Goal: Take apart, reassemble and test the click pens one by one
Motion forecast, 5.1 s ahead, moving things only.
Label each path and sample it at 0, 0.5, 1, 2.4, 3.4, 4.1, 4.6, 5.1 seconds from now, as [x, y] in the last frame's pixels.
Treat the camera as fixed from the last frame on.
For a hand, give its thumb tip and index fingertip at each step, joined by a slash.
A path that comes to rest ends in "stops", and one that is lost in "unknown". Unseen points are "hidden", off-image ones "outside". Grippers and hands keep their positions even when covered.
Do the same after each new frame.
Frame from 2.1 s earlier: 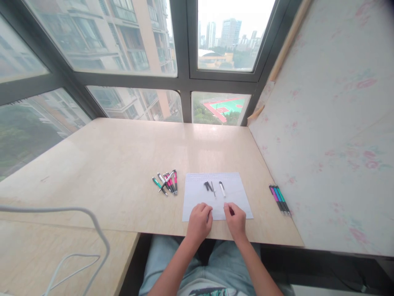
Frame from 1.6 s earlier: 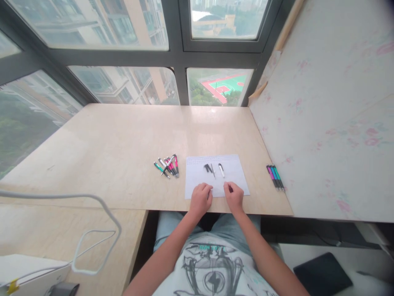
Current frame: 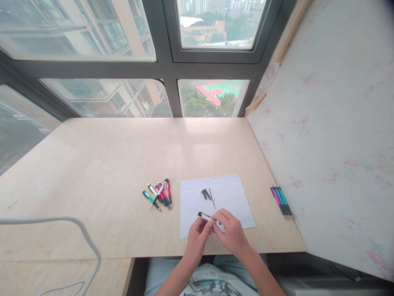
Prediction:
white click pen barrel with black clip: [207, 217] [202, 218] [201, 217] [200, 213] stops
small white click mechanism piece: hidden hidden hidden [217, 203] [211, 213] stops
left hand: [212, 221]/[213, 226] [205, 217]/[208, 219] [205, 215]/[207, 217] [204, 211]/[205, 214] [204, 211]/[205, 212] [202, 211]/[203, 211] [204, 214]/[204, 211] [205, 214]/[205, 213]
right hand: [215, 223]/[210, 223] [217, 203]/[216, 197] [216, 202]/[215, 201] [219, 206]/[215, 204] [212, 214]/[210, 215] [215, 212]/[215, 213] [213, 215]/[209, 216] [213, 217]/[209, 217]

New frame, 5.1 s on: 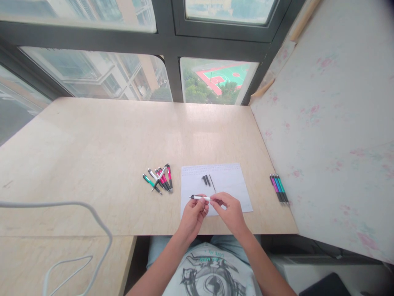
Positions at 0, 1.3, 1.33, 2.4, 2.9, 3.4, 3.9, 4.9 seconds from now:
thin ink refill: [212, 183] [212, 183] [212, 183] [212, 183] [213, 183] [217, 187] [222, 195] [220, 196]
right hand: [213, 201]/[209, 201] [218, 201]/[213, 201] [217, 201]/[213, 201] [220, 195]/[217, 196] [218, 191]/[218, 191] [225, 194]/[224, 194] [234, 199]/[232, 199] [233, 198]/[231, 201]

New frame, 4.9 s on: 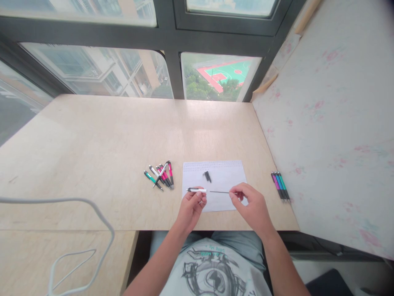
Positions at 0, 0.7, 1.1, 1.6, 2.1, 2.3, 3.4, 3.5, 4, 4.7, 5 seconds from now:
thin ink refill: [221, 192] [217, 194] [213, 192] [207, 190] [206, 191] [206, 191] [210, 189] stops
black lower pen tube: [209, 177] [209, 177] [209, 177] [209, 177] [209, 177] [209, 177] [209, 177] [209, 177] [209, 177] [226, 189] [227, 189]
small pen spring: hidden hidden hidden hidden [211, 175] [213, 177] [215, 189] [214, 189] hidden hidden hidden
right hand: [233, 194]/[232, 197] [227, 196]/[225, 199] [221, 192]/[219, 198] [216, 182]/[211, 175] [213, 180]/[208, 177] [215, 180]/[212, 178] [218, 190]/[217, 190] [216, 191]/[215, 190] [211, 183]/[211, 181] [233, 189]/[232, 189] [234, 187]/[234, 187]

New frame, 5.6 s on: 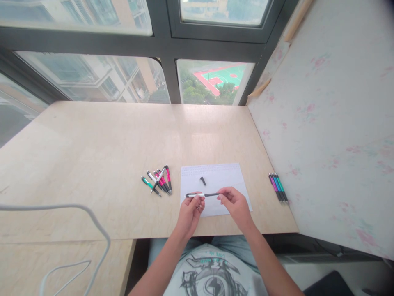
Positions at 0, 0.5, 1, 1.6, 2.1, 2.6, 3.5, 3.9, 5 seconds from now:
white click pen barrel with black clip: [196, 195] [195, 197] [196, 197] [198, 199] [197, 199] [198, 200] [195, 200] [188, 198] [190, 196]
black lower pen tube: [212, 195] [211, 195] [210, 197] [212, 199] [212, 198] [213, 200] [209, 199] [204, 196] [205, 194]
black rubber grip sleeve: [204, 182] [204, 182] [204, 182] [204, 182] [204, 182] [204, 182] [204, 182] [204, 182] [219, 194]
left hand: [198, 196]/[200, 194] [199, 197]/[200, 195] [201, 199]/[201, 196] [203, 201]/[204, 198] [202, 199]/[203, 197] [204, 202]/[204, 199] [200, 202]/[201, 199] [193, 198]/[194, 195] [194, 197]/[195, 194]
right hand: [220, 195]/[220, 194] [218, 195]/[216, 194] [214, 198]/[213, 198] [215, 196]/[214, 205] [214, 199]/[212, 195] [216, 194]/[219, 212] [210, 193]/[215, 209] [209, 184]/[209, 183] [224, 196]/[221, 195]

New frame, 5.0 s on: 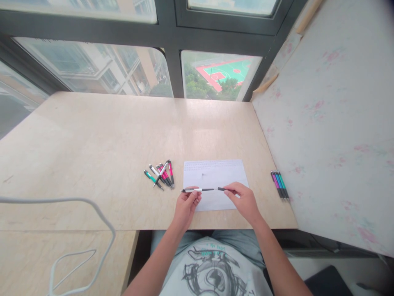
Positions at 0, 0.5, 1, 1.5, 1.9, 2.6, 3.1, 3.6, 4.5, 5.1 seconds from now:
white click pen barrel with black clip: [193, 190] [193, 191] [195, 192] [198, 193] [190, 190] [189, 190] [194, 190] [195, 191] [202, 195] [199, 193]
black rubber grip sleeve: [222, 189] [220, 191] [216, 192] [212, 194] [204, 189] [203, 190] [209, 190] [210, 190] [216, 196] [213, 193]
small silver pen tip: [203, 174] [203, 174] [203, 174] [203, 174] [203, 174] [213, 182] [219, 190] [217, 191] [223, 196] [219, 193]
left hand: [197, 191]/[197, 189] [197, 192]/[198, 189] [200, 194]/[201, 191] [202, 194]/[203, 191] [195, 191]/[195, 188] [193, 191]/[194, 189] [199, 191]/[199, 188] [201, 193]/[200, 190] [207, 196]/[207, 194] [204, 194]/[204, 191]
right hand: [226, 191]/[223, 190] [225, 192]/[223, 193] [221, 194]/[218, 195] [215, 195]/[213, 195] [221, 181]/[217, 180] [214, 183]/[212, 183] [220, 191]/[219, 189] [219, 192]/[217, 191] [225, 186]/[220, 189] [221, 189]/[222, 200]

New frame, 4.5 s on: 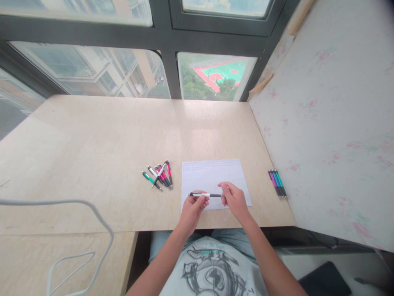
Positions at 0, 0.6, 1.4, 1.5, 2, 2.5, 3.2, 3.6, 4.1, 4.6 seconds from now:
white click pen barrel with black clip: [200, 195] [197, 193] [207, 194] [210, 194] [226, 186] [229, 186] [228, 186] [228, 185] [226, 187] [228, 181]
black rubber grip sleeve: [214, 196] [211, 193] [210, 206] [210, 208] [224, 202] [226, 200] [226, 200] [226, 200] [223, 201] [226, 198]
small silver pen tip: [221, 196] [217, 192] [220, 202] [220, 204] [222, 210] [225, 208] [225, 209] [225, 208] [222, 208] [225, 205]
left hand: [205, 195]/[206, 193] [202, 193]/[202, 191] [209, 201]/[206, 205] [210, 200]/[207, 203] [198, 195]/[200, 196] [189, 191]/[192, 190] stops
right hand: [223, 185]/[218, 188] [219, 189]/[220, 199] [210, 199]/[205, 186] [211, 196]/[207, 184] [226, 184]/[227, 173] [230, 181]/[229, 173] [229, 180]/[230, 173] [229, 180]/[230, 174] [228, 181]/[229, 176] [223, 182]/[227, 173]

